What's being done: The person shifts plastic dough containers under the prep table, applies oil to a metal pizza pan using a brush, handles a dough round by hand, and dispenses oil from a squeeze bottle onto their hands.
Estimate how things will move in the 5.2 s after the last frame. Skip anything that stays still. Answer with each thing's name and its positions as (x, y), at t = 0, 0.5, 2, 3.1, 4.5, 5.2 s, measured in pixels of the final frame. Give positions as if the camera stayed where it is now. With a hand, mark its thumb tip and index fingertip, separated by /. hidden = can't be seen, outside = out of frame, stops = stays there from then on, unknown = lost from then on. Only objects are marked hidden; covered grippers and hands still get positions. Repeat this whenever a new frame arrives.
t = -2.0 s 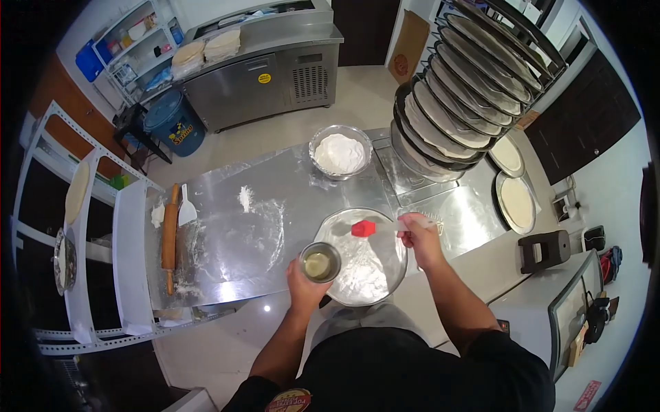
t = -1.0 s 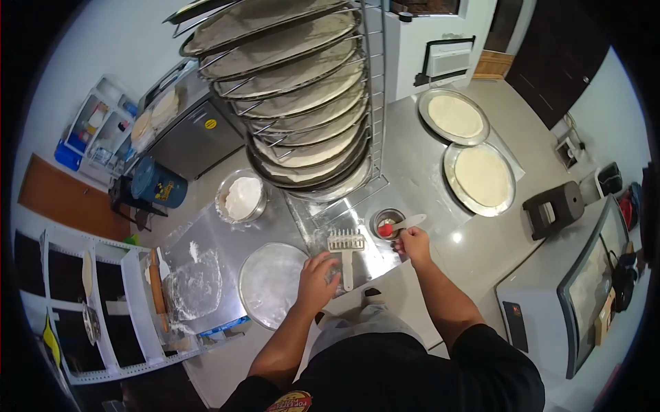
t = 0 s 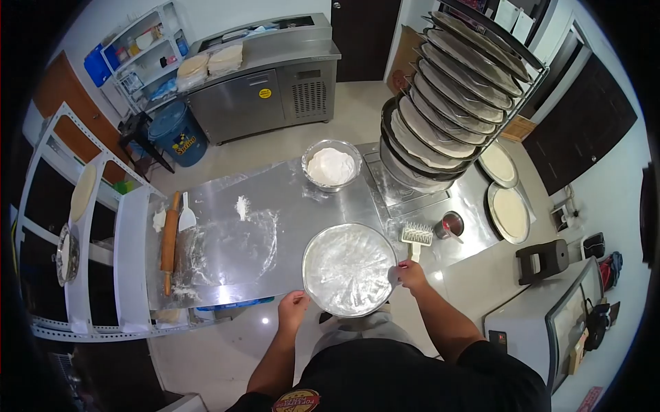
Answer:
small metal oil cup: (450, 225) (450, 225) (450, 225) (450, 225) (453, 208) (461, 203)
red silicone pastry brush: (450, 230) (450, 230) (450, 230) (450, 230) (450, 212) (468, 189)
left hand: (307, 296)/(304, 292) (312, 297)/(312, 294) (378, 185)/(373, 184) (436, 235)/(433, 233) (385, 205)/(380, 208) (387, 204)/(386, 205)
right hand: (397, 269)/(397, 266) (399, 269)/(398, 265) (436, 232)/(429, 232) (469, 220)/(468, 216) (463, 211)/(462, 210) (462, 202)/(455, 205)

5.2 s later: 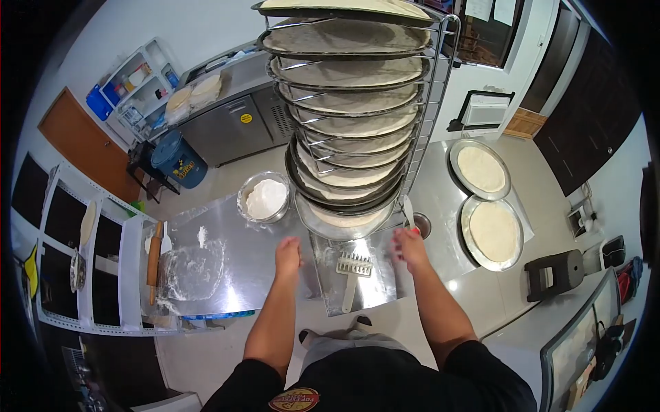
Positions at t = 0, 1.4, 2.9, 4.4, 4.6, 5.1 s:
round metal pizza pan: (344, 218) (259, 271) hidden (278, 266) stops
flat pizza dough round: (344, 217) (242, 269) (243, 273) (94, 269) (83, 232) (85, 223)
left hand: (299, 239)/(301, 239) (227, 292)/(233, 290) (202, 261)/(213, 256) (74, 291)/(79, 278) (66, 256)/(74, 247) (93, 284)/(96, 276)
right hand: (398, 231)/(394, 234) (259, 276)/(251, 273) (276, 253)/(273, 248) (92, 253)/(95, 254) (81, 215)/(83, 215) (77, 215)/(80, 213)

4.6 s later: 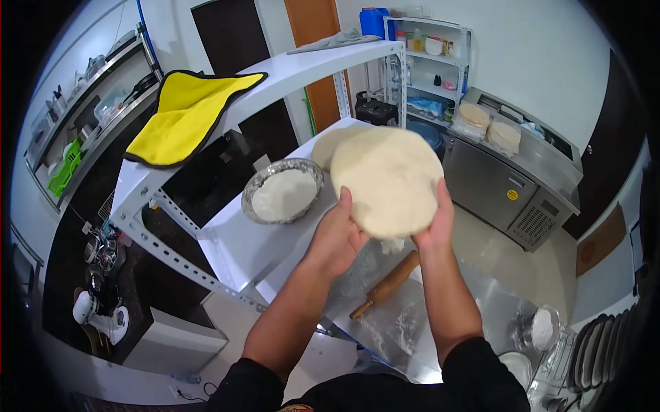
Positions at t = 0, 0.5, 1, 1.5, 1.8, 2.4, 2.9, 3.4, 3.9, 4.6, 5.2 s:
flat pizza dough round: (387, 181) (345, 143) (349, 146) stops
left hand: (343, 194)/(359, 189) (342, 273)/(349, 259) (346, 320)/(353, 300) outside/(441, 410) outside outside unknown
right hand: (442, 179)/(420, 168) (359, 130)/(359, 128) (363, 297)/(336, 284) (462, 403)/(446, 382) outside unknown

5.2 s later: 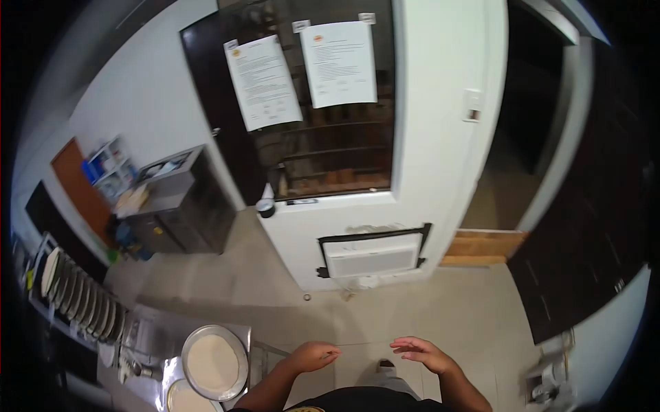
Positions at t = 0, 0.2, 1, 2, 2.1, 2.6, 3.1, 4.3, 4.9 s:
clear squeeze bottle of oil: hidden hidden hidden hidden hidden hidden (106, 164) (106, 164) (96, 174)
left hand: (336, 357)/(340, 353) (326, 312)/(330, 306) (207, 230)/(210, 227) (126, 220)/(126, 217) (123, 223)/(123, 221) (105, 224)/(104, 223) (97, 227)/(98, 226) (106, 169)/(104, 167) (97, 176)/(96, 174)
right hand: (406, 354)/(397, 341) (365, 298)/(351, 291) (213, 204)/(207, 212) (138, 199)/(136, 206) (140, 199)/(138, 206) (111, 210)/(110, 216) (102, 202)/(101, 206) (106, 188)/(107, 186) (103, 188)/(103, 186)

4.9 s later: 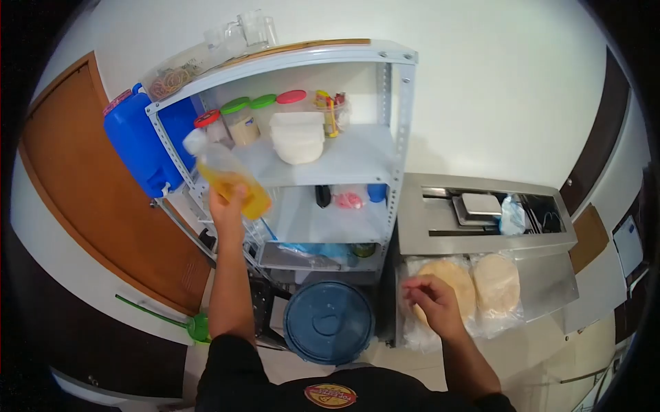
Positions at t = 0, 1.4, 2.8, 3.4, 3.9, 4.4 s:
clear squeeze bottle of oil: (229, 175) (603, 332) hidden hidden hidden hidden
left hand: (242, 186)/(229, 173) (590, 342)/(599, 331) unknown
right hand: (413, 293)/(407, 282) (616, 329)/(615, 330) unknown

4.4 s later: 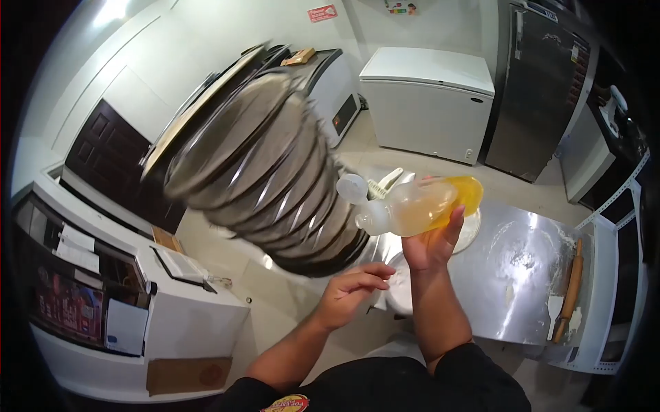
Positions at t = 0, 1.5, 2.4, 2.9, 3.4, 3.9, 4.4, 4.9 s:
clear squeeze bottle of oil: (421, 206) (178, 204) (252, 149) (273, 156) (280, 157) (278, 155) (271, 153) (270, 158)
left hand: (372, 289)/(384, 280) (167, 247)/(168, 237) (253, 162)/(258, 146) (273, 163)/(278, 151) (279, 161)/(282, 152) (276, 160)/(280, 151) (269, 160)/(275, 151) (270, 166)/(278, 154)
right hand: (466, 210)/(441, 179) (181, 195)/(182, 195) (241, 156)/(251, 141) (266, 160)/(277, 147) (275, 158)/(283, 151) (273, 157)/(282, 149) (265, 157)/(273, 147) (262, 162)/(270, 152)

